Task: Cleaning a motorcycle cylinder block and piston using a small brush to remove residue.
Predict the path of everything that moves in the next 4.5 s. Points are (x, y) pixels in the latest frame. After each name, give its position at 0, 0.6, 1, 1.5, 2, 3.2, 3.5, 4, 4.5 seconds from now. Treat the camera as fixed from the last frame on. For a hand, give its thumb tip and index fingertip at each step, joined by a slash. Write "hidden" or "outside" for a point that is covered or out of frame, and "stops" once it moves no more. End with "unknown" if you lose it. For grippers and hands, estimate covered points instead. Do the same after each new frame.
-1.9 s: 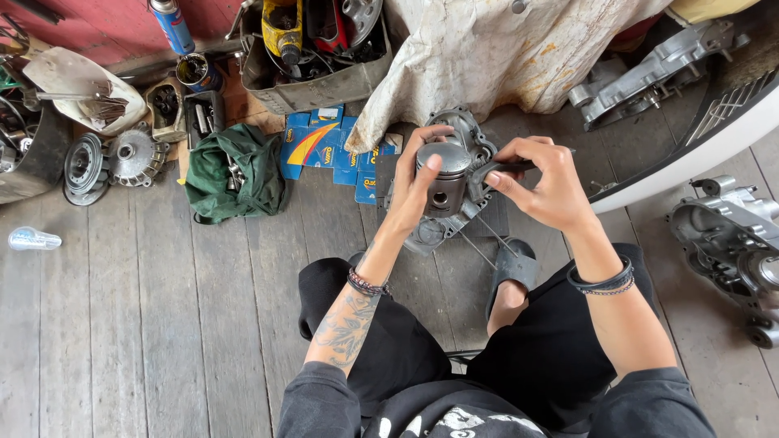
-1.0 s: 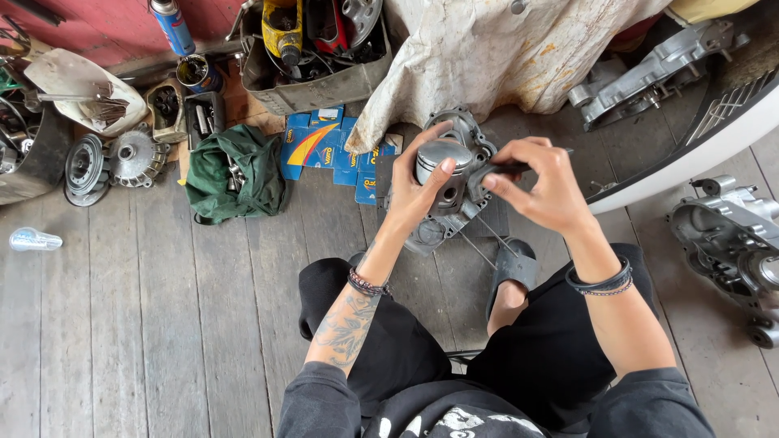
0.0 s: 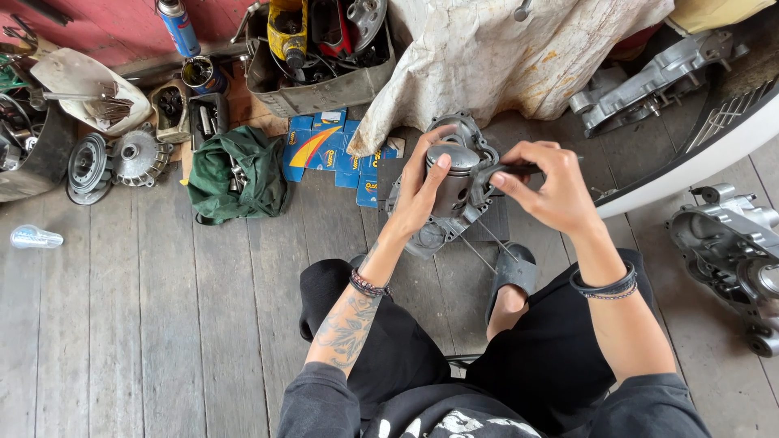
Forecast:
left hand: (444, 157)/(454, 126) (444, 153)/(459, 128) (435, 151)/(454, 129) (443, 157)/(453, 126) (450, 159)/(454, 130) (448, 160)/(460, 137) (453, 162)/(454, 132) (446, 158)/(451, 128) (461, 166)/(454, 128)

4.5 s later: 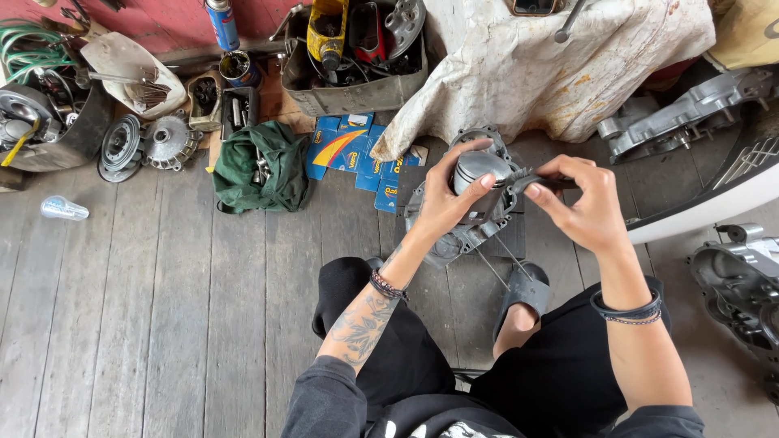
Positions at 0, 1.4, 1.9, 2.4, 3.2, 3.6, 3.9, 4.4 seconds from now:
silver metal piston: (480, 185) (474, 185) (472, 184) (472, 185) (470, 183) (467, 184) (458, 184) (427, 181)
small dark cleaning brush: (545, 181) (535, 192) (533, 192) (533, 193) (527, 197) (522, 200) (519, 191) (476, 198)
left hand: (495, 176)/(491, 138) (496, 183)/(489, 143) (494, 181)/(488, 143) (494, 180)/(489, 143) (492, 179)/(488, 143) (489, 178)/(484, 144) (477, 175)/(475, 144) (434, 162)/(437, 139)
right hand: (522, 186)/(530, 179) (512, 195)/(519, 187) (510, 197)/(517, 187) (509, 198)/(515, 191) (505, 206)/(512, 194) (501, 211)/(506, 199) (499, 198)/(505, 187) (461, 206)/(467, 196)

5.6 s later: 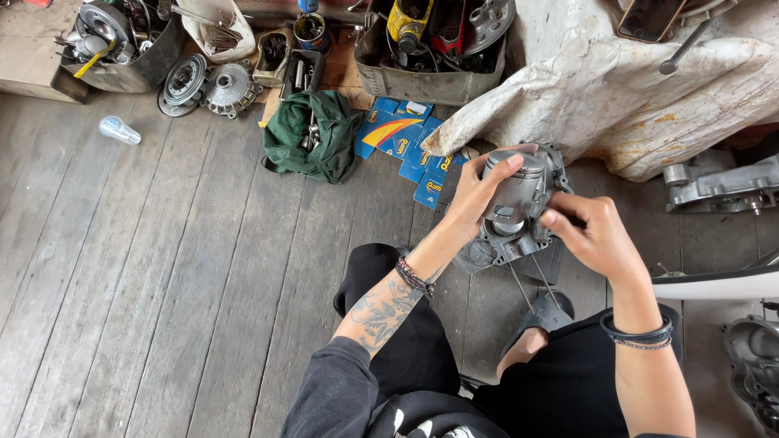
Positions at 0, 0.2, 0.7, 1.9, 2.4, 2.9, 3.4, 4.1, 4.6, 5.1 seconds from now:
silver metal piston: (511, 187) (515, 185) (530, 193) (537, 185) (545, 186) (550, 190) (557, 183) (545, 174) stops
small dark cleaning brush: (564, 215) (561, 224) (585, 208) (590, 212) (590, 222) (598, 223) (606, 217) (582, 219) (603, 207) (580, 217)
left hand: (522, 157)/(535, 152) (526, 156)/(537, 149) (541, 160)/(555, 158) (548, 162)/(560, 136) (558, 164)/(570, 135) (557, 165)/(567, 141) (576, 185)/(569, 132) (557, 162)/(562, 134) (555, 157)/(564, 126) (553, 158)/(560, 127)
right hand: (542, 216)/(557, 231) (541, 222)/(554, 235) (566, 204)/(578, 211) (582, 200)/(579, 213) (577, 208)/(580, 227) (586, 209)/(592, 229) (598, 200)/(600, 227) (570, 201)/(574, 221) (587, 191)/(589, 216) (569, 199)/(573, 220)

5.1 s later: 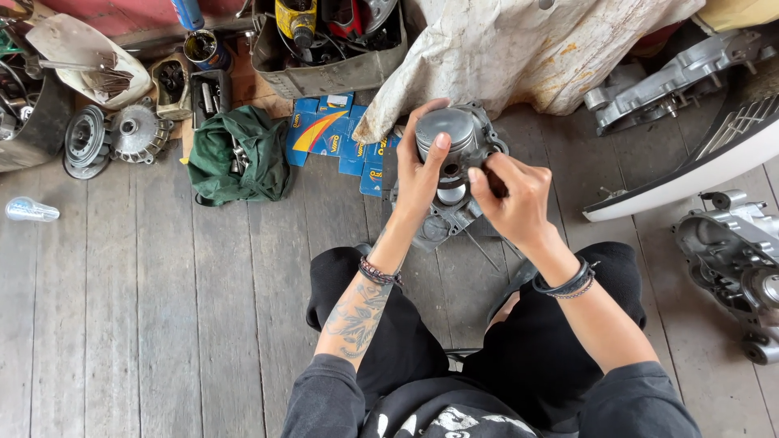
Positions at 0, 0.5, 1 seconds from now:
left hand: (443, 132)/(443, 97) (438, 127)/(441, 95) (408, 121)/(423, 91)

